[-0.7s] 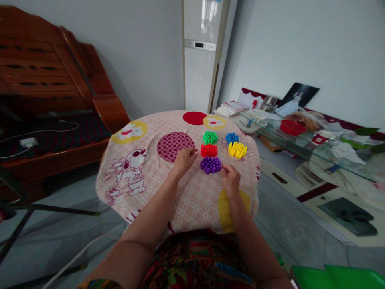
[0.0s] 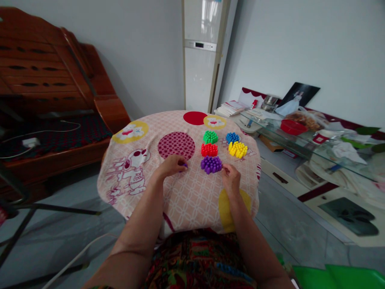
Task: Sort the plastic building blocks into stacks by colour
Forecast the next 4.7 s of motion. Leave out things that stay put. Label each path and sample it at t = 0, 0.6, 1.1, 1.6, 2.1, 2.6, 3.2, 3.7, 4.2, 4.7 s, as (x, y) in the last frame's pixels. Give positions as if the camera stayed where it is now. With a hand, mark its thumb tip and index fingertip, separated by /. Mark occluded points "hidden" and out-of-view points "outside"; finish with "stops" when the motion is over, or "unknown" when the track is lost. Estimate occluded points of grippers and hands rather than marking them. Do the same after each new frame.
purple building block: (186, 164) (201, 166) (201, 168) hidden hidden hidden hidden hidden hidden hidden
bunch of purple blocks: (211, 165) (211, 165) (211, 165) (211, 165) (211, 165) (211, 165) (213, 159) (181, 155) (177, 147) (177, 147)
bunch of red blocks: (209, 150) (209, 150) (209, 150) (209, 150) (209, 150) (209, 150) (208, 151) (177, 150) (179, 149) (170, 152)
bunch of yellow blocks: (238, 149) (238, 149) (238, 149) (238, 149) (238, 149) (238, 149) (230, 150) (188, 143) stops
bunch of blue blocks: (232, 138) (232, 138) (232, 138) (232, 138) (232, 138) (232, 138) (232, 138) (232, 138) (228, 138) (183, 145)
bunch of green blocks: (211, 137) (211, 137) (211, 137) (211, 137) (211, 137) (211, 137) (211, 137) (211, 137) (211, 137) (178, 139)
left hand: (186, 170)/(188, 169) (201, 168)/(203, 165) (200, 173)/(201, 165) (191, 160)/(192, 156) (197, 151)/(200, 146) (197, 154)/(198, 147) (213, 170)/(218, 159) (169, 140)/(169, 137) (170, 145)/(165, 144) (166, 138)/(166, 138)
right hand: (224, 170)/(220, 166) (224, 171)/(220, 167) (224, 170)/(220, 167) (223, 170)/(219, 167) (223, 170)/(219, 168) (224, 172)/(221, 168) (235, 142)/(237, 142) (188, 133)/(184, 130) (228, 132)/(229, 134) (180, 141)/(177, 135)

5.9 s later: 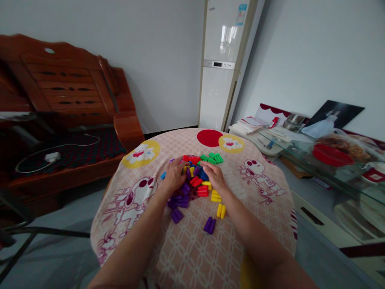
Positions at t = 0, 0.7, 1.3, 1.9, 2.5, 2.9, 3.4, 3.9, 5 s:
bunch of purple blocks: (179, 201) (177, 208) (177, 208) (168, 199) hidden hidden hidden hidden hidden
green building block: hidden hidden hidden hidden hidden hidden (202, 157) (224, 153) (246, 163)
left hand: (184, 173)/(189, 166) (175, 165)/(175, 162) (198, 159)/(202, 158) (180, 170)/(177, 160) (181, 195)/(176, 176) (188, 175)/(185, 165) (219, 199)/(219, 202) (215, 194)/(216, 197) (208, 182)/(211, 182)
right hand: (205, 166)/(201, 162) (188, 168)/(184, 165) (212, 223)/(208, 191) (182, 186)/(184, 169) (194, 195)/(196, 172) (201, 181)/(204, 165) (202, 163)/(200, 157) (225, 155)/(225, 154) (218, 162)/(215, 157)

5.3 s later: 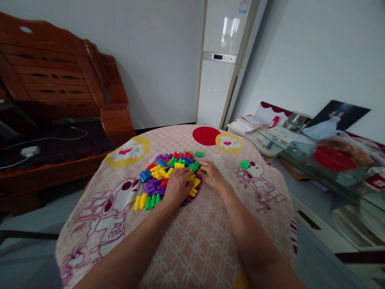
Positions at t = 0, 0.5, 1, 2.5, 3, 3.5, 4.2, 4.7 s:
green building block: (153, 201) (153, 201) (153, 201) (153, 201) (188, 160) (245, 155) (245, 160) (244, 165)
left hand: (193, 180)/(194, 175) (194, 178)/(195, 180) (195, 178)/(196, 180) (156, 162)/(159, 160) (159, 166)/(161, 163) (160, 167)/(162, 163) (169, 163)/(172, 157) (181, 164)/(182, 159)
right hand: (197, 173)/(194, 171) (195, 173)/(188, 169) (204, 162)/(201, 161) (165, 194)/(166, 193) (191, 166)/(192, 164) (250, 154)/(247, 151) (239, 157)/(238, 158) (208, 162)/(206, 162)

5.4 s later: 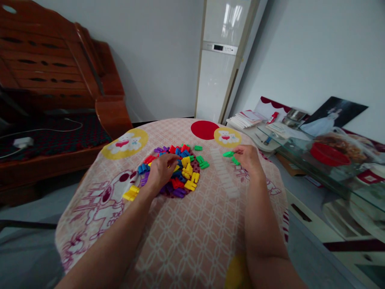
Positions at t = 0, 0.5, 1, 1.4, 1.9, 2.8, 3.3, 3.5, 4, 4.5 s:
green building block: (229, 154) (241, 162) (239, 163) hidden hidden hidden hidden hidden hidden hidden
green building block: hidden hidden (172, 172) (174, 171) (176, 164) (234, 147) (243, 161) (243, 161) hidden hidden
green building block: (205, 165) (205, 165) (205, 165) (205, 165) (205, 165) (205, 165) (205, 165) (205, 165) (203, 165) (217, 158)
left hand: (178, 162)/(180, 159) (172, 161)/(175, 159) (164, 160)/(167, 157) (175, 174)/(174, 170) (179, 170)/(176, 163) (186, 169)/(189, 163) (185, 169)/(189, 167) stops
right hand: (233, 155)/(229, 154) (249, 161)/(243, 160) (242, 151)/(239, 151) (238, 150)/(234, 152) (207, 156)/(204, 159) (237, 147)/(236, 147) (250, 158)/(249, 158) (251, 156)/(249, 158) (200, 166)/(201, 162) (221, 156)/(220, 159)

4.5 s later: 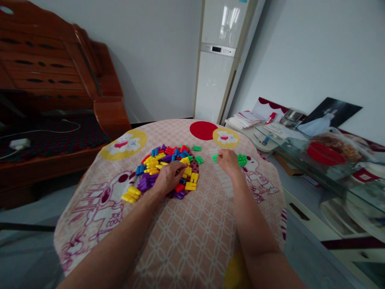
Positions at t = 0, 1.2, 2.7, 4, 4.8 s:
green building block: (199, 160) (198, 162) (244, 164) hidden hidden
green building block: hidden hidden hidden (195, 157) (223, 171)
right hand: (220, 157)/(219, 159) (200, 166)/(197, 159) (249, 160)/(247, 161) (196, 159)/(190, 157) (228, 169)/(226, 170)

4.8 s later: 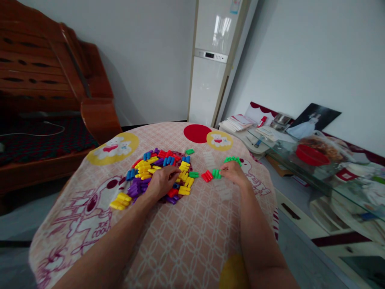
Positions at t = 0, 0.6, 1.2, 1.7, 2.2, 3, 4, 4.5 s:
green building block: (217, 173) (234, 166) (233, 168) hidden hidden hidden hidden hidden
green building block: (194, 174) (194, 174) (194, 174) (206, 163) (227, 168) (222, 174) hidden hidden
right hand: (221, 171)/(220, 173) (238, 168)/(236, 167) (197, 172)/(197, 173) (209, 165)/(205, 163) (231, 162)/(228, 163) (224, 174)/(223, 174) (214, 160)/(213, 157) (188, 155)/(184, 155)

